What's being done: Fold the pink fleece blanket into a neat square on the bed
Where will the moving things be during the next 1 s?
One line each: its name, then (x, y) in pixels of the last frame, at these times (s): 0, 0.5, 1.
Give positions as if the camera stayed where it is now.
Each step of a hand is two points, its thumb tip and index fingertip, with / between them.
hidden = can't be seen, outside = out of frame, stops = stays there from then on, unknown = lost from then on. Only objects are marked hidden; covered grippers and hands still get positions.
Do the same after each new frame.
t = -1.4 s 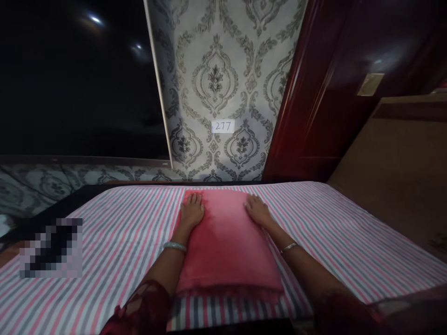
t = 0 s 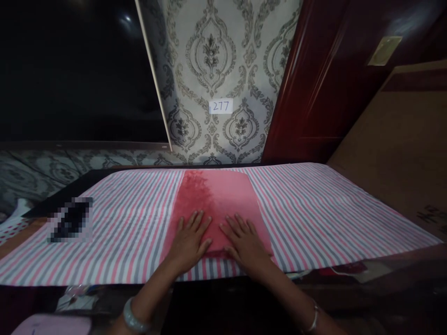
left hand: (209, 236)/(211, 216) (207, 238)/(207, 215) (196, 231)/(193, 213)
right hand: (225, 245)/(220, 224) (232, 222)/(226, 207) (209, 215)/(204, 201)

